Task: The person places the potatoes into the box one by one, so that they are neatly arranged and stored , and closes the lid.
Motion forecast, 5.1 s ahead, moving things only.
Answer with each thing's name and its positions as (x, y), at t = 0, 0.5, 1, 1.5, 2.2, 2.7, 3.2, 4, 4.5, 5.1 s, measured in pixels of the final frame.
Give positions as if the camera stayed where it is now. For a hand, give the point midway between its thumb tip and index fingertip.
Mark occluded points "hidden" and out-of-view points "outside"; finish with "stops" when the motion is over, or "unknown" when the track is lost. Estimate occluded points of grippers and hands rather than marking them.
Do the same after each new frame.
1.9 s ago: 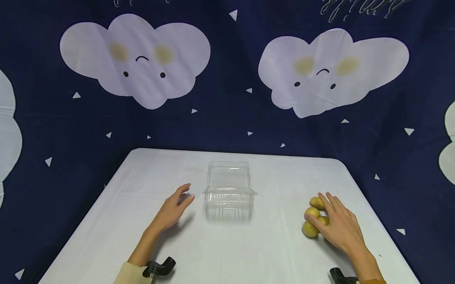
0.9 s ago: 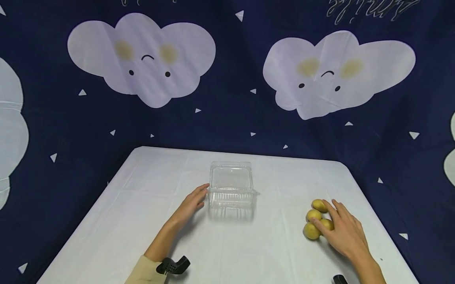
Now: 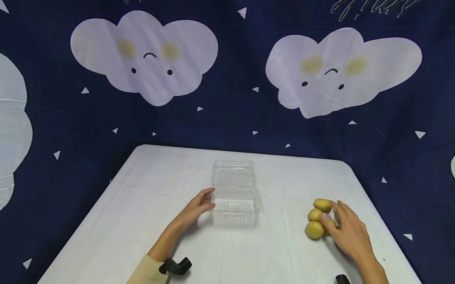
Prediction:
left hand: (215, 196) (216, 203) (217, 207) stops
right hand: (328, 208) (346, 210) (353, 212) (350, 212) (346, 214) stops

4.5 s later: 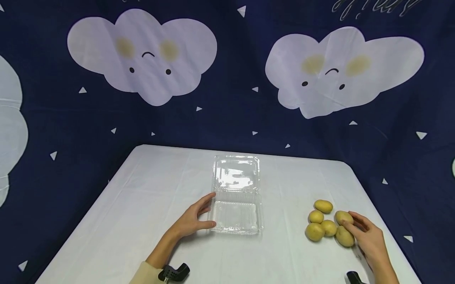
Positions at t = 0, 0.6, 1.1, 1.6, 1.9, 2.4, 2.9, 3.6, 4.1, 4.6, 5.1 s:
small yellow potato: (343, 219) (343, 219) (345, 217) (342, 210) (337, 207) (322, 201) (308, 199) (295, 197) (283, 195) (266, 195) (248, 194)
right hand: (348, 217) (347, 217) (349, 215) (347, 210) (342, 205) (325, 199) (312, 197) (298, 195) (285, 194) (268, 195) (248, 194)

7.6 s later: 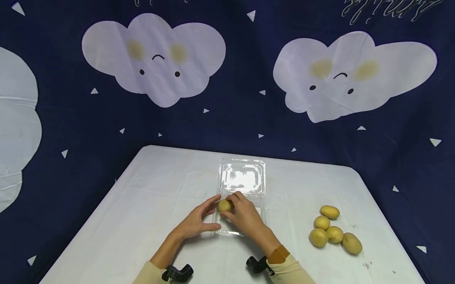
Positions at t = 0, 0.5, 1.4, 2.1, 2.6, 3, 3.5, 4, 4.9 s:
right hand: (224, 207) (225, 206) (257, 199) (285, 209) (305, 219) (324, 219) (345, 226) (349, 235) (348, 240)

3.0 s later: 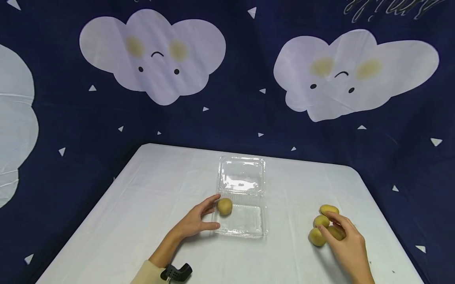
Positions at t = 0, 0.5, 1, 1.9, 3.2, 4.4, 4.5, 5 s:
larger brownish potato: (351, 243) (351, 243) (351, 243) (351, 244) (357, 236) (311, 213) (308, 212) (298, 212)
right hand: (324, 219) (345, 226) (349, 234) (347, 239) (356, 230) (309, 209) (306, 209) (296, 209)

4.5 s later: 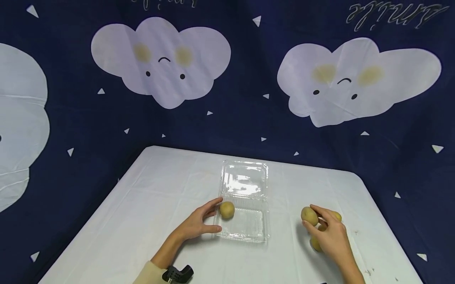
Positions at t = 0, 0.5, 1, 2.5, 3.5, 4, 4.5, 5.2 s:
larger brownish potato: (309, 216) (299, 215) (290, 213) (250, 214) (233, 223) (230, 224) stops
right hand: (308, 213) (297, 213) (289, 211) (248, 213) (230, 223) (227, 224) (225, 225) (227, 222)

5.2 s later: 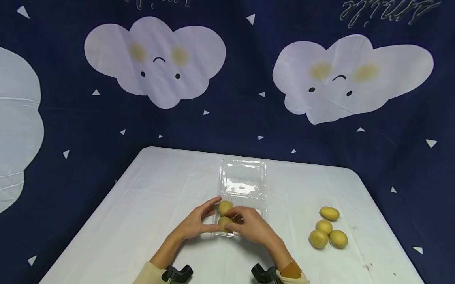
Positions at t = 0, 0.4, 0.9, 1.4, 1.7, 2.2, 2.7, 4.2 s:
right hand: (225, 221) (232, 218) (251, 211) (268, 209) (276, 209) (293, 208) (315, 203) (335, 210)

